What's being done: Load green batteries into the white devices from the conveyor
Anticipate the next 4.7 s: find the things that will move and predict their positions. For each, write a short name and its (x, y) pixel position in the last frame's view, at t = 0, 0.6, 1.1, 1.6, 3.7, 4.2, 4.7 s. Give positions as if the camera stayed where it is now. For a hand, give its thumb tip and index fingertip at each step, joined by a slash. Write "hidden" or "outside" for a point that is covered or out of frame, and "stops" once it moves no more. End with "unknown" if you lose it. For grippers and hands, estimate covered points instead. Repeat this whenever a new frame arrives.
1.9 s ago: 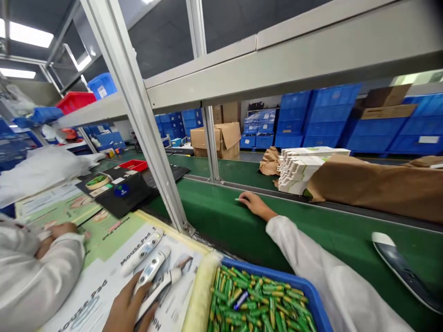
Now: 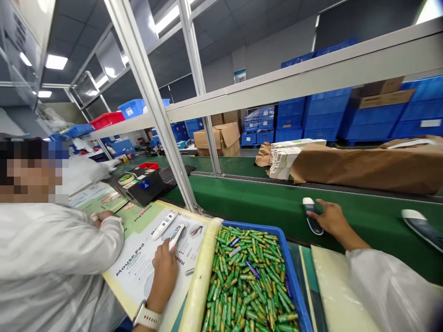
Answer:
white and dark blue thermometer: (176, 238) (267, 215) (287, 205) hidden (430, 237) stops
white and dark blue thermometer: (163, 225) (163, 225) (163, 225) (163, 226) (315, 206) (344, 220) (344, 220)
left hand: (171, 246)/(171, 239) (188, 285)/(191, 268) (208, 274)/(209, 265) (165, 229)/(158, 224) unknown

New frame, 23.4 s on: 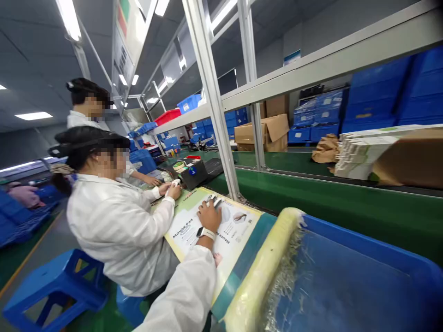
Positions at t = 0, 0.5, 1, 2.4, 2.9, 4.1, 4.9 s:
white and dark blue thermometer: (213, 203) (225, 221) (325, 246) outside hidden hidden hidden
white and dark blue thermometer: hidden hidden (231, 218) (339, 247) (317, 260) outside outside
white and dark blue thermometer: hidden hidden hidden (211, 202) (211, 202) hidden (332, 221)
white and dark blue thermometer: hidden hidden hidden (204, 201) (204, 201) (204, 201) (235, 222)
left hand: (217, 208)/(209, 202) (233, 215)/(234, 208) (294, 252)/(284, 217) (292, 256)/(303, 252) (293, 266)/(297, 235) unknown

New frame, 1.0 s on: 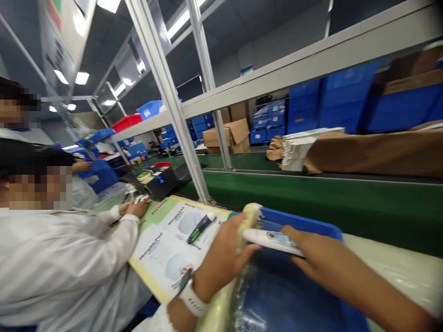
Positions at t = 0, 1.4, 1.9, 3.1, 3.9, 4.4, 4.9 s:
white and dark blue thermometer: (273, 242) (393, 218) hidden hidden hidden hidden hidden
white and dark blue thermometer: (201, 228) (283, 240) (269, 255) (365, 209) outside stops
white and dark blue thermometer: hidden (183, 213) (183, 213) hidden (280, 215) (321, 199) (367, 209)
white and dark blue thermometer: hidden (178, 212) (178, 212) (178, 212) (209, 228) (211, 226) (217, 224)
left hand: (258, 249)/(247, 217) (256, 253)/(264, 247) (258, 261)/(258, 233) unknown
right hand: (300, 250)/(285, 241) (365, 199)/(362, 194) (290, 257)/(282, 254) (352, 211)/(359, 208) (293, 231)/(287, 223) (336, 195)/(335, 196) (354, 209)/(371, 199)

